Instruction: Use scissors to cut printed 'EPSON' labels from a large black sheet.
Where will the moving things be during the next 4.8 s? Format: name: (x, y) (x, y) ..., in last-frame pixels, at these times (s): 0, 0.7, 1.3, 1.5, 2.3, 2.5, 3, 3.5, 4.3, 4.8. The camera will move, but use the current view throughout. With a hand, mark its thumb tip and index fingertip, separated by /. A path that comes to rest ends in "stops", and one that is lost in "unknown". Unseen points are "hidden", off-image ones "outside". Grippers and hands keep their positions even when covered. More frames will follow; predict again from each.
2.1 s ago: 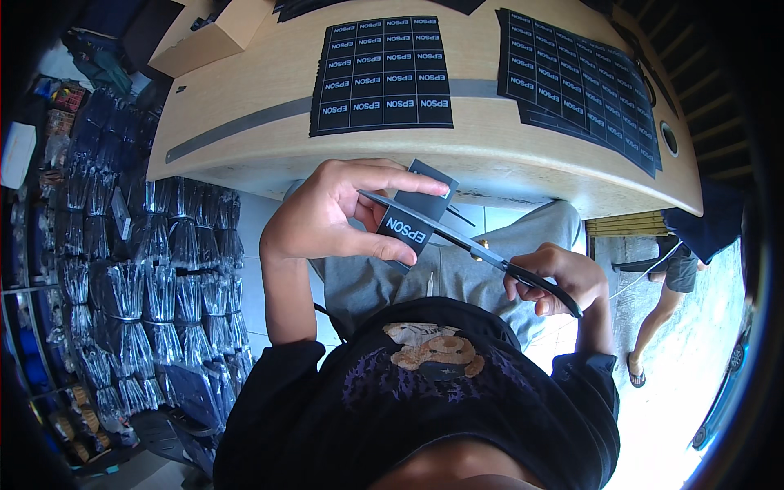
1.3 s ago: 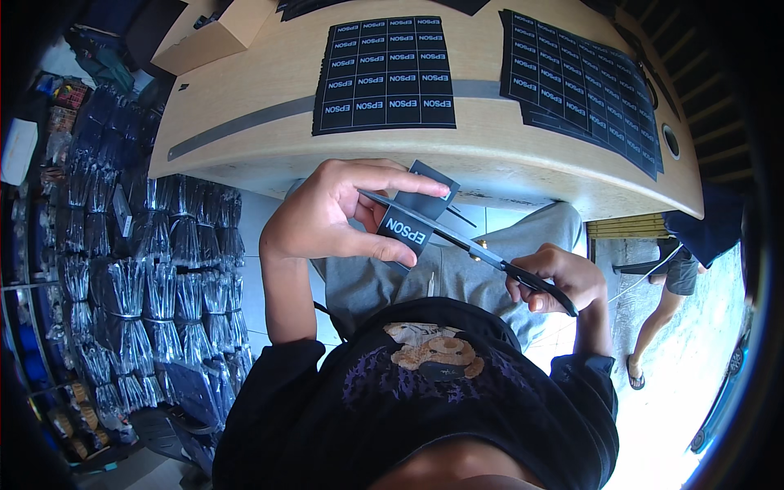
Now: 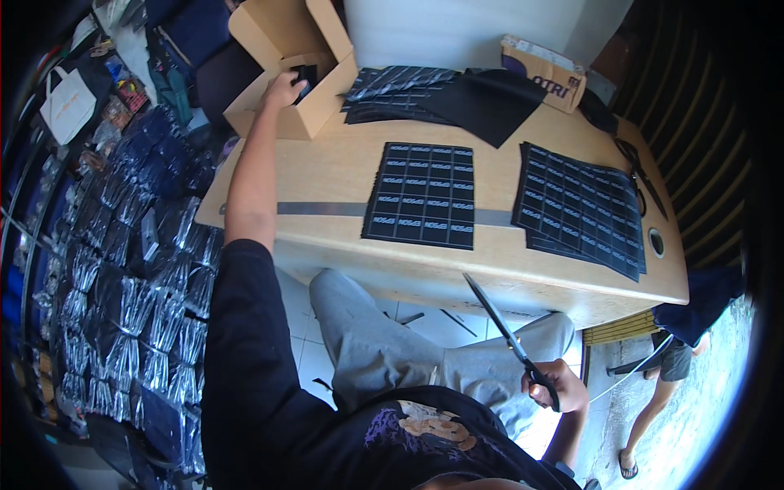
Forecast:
black-handled scissors: (514, 347) (532, 275) (530, 262) (531, 263) (511, 283) (510, 283) (514, 291) (504, 295) (502, 293) (521, 287)
black EPSON label sheet, four columns wide: (423, 194) (433, 195) (445, 232) (446, 245) (433, 272) (433, 271) (446, 287) (445, 298) (442, 298) (450, 285)
left hand: (303, 75)/(296, 67) (438, 270)/(447, 241) (447, 302)/(457, 288) (465, 328)/(466, 296) (477, 244)/(462, 213) (481, 231)/(468, 211) (492, 238)/(486, 237) (497, 243)/(490, 241) (498, 242)/(490, 241) (498, 232)/(492, 233)
right hand: (529, 392)/(528, 393) (501, 332)/(505, 322) (483, 293)/(496, 295) (488, 292)/(498, 296) (473, 322)/(483, 322) (473, 324)/(482, 323) (496, 356)/(496, 334) (495, 364)/(481, 333) (492, 349)/(472, 335) (490, 346)/(487, 319)

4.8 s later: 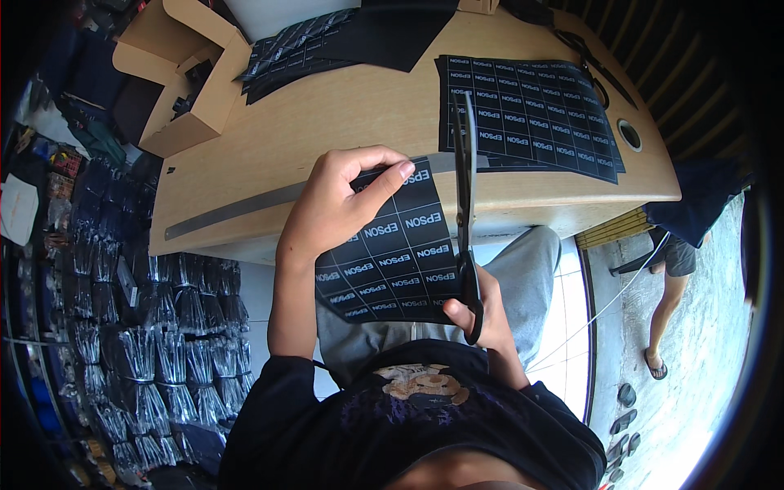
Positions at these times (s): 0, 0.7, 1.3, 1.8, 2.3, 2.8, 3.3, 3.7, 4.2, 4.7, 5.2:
black-handled scissors: (466, 224) (473, 194) (482, 215) (481, 322) (438, 311) (431, 299) stops
black EPSON label sheet, four columns wide: (382, 245) (375, 204) (375, 199) (372, 193) (368, 198) stops
left hand: (411, 173)/(407, 174) (410, 280)/(386, 288) (403, 259)/(403, 254) (413, 252)/(410, 243) (406, 258)/(399, 248) stops
right hand: (444, 305)/(439, 269) (424, 243)/(432, 239) (454, 277)/(465, 273) (477, 389)/(480, 369) (448, 378)/(444, 359) (440, 370)/(435, 353) (436, 371)/(432, 353) (438, 368)/(434, 357) (433, 361)/(434, 356) (429, 358)/(433, 361) (431, 353)/(433, 362)

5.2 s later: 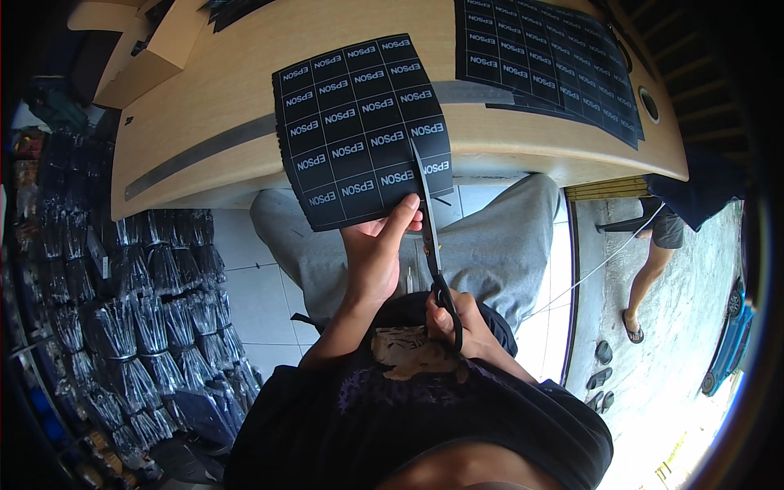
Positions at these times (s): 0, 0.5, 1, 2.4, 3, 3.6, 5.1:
black-handled scissors: (431, 247) (430, 244) (429, 232) (430, 223) (430, 220) (437, 203) (434, 198)
black EPSON label sheet, four columns wide: (364, 131) (366, 131) (370, 135) (370, 137) (373, 136) (380, 138) (380, 140)
left hand: (412, 203)/(403, 190) (408, 194)/(399, 185) (409, 201)/(396, 188) (415, 203)/(401, 192) (414, 205)/(399, 191) (420, 221)/(406, 205) (420, 226)/(409, 209)
right hand: (436, 311)/(434, 318) (440, 319)/(433, 314) (441, 312)/(431, 303) (433, 290)/(425, 296) (429, 285)/(425, 297) (439, 275)/(425, 278) (433, 257)/(423, 276)

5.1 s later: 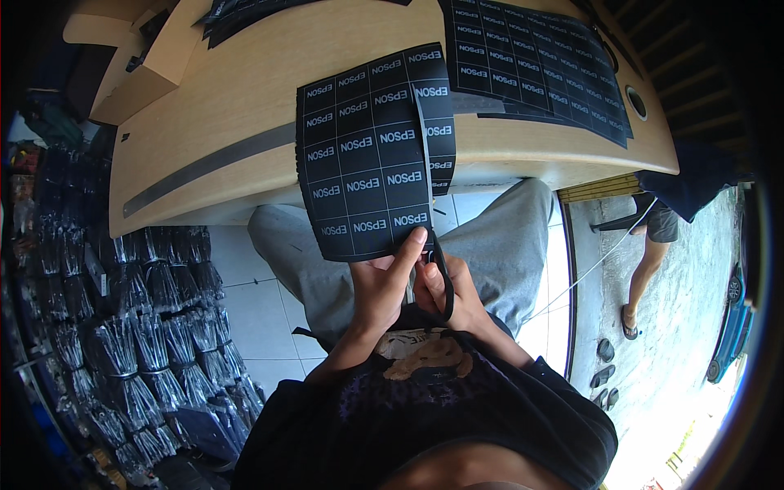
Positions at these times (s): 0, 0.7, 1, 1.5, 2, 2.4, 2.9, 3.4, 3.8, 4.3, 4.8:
black-handled scissors: (431, 208) (440, 196) (440, 188) (440, 187) (438, 185) (440, 184) (439, 175) (439, 176) (436, 174) (432, 175) (429, 170)
black EPSON label sheet, four columns wide: (376, 153) (384, 163) (387, 165) (389, 165) (388, 166) (388, 169) (386, 182) (389, 184) (386, 181) (387, 170) (386, 166)
left hand: (419, 236)/(407, 220) (423, 243)/(415, 230) (425, 249)/(415, 233) (429, 251)/(420, 238) (427, 250)/(416, 236) (422, 253)/(412, 237) (422, 272)/(406, 240) (424, 274)/(410, 251) (406, 351)/(400, 331) (406, 113)/(451, 63) (405, 109)/(438, 102)
right hand: (433, 265)/(423, 284) (448, 269)/(420, 270) (449, 260)/(418, 261) (438, 251)/(415, 261) (436, 248)/(418, 267) (447, 249)/(413, 262) (445, 235)/(406, 221) (435, 231)/(404, 234) (433, 228)/(405, 242) (430, 229)/(405, 234) (426, 226)/(406, 228)

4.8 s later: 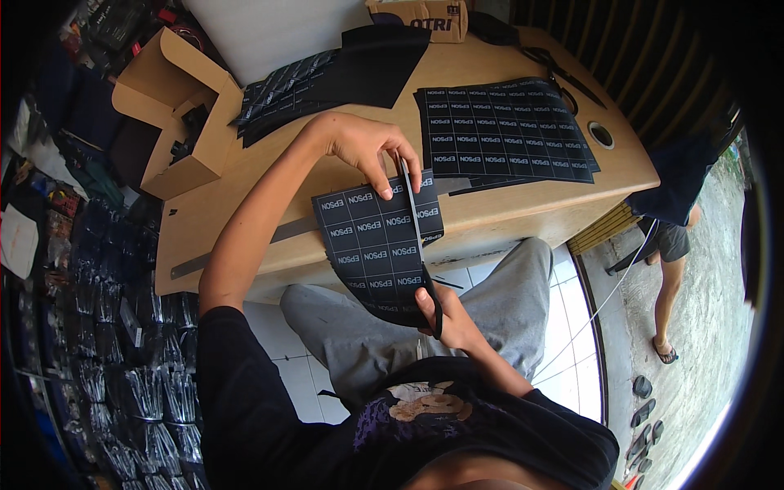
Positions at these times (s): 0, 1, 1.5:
black-handled scissors: (419, 245) (419, 251) (433, 259)
black EPSON label sheet, four columns wide: (382, 245) (382, 247) (377, 189)
left hand: (389, 200)/(416, 190) (380, 200)/(409, 191) (357, 134)/(382, 128)
right hand: (417, 289)/(407, 295) (420, 290)/(409, 299) (433, 310)/(436, 326)

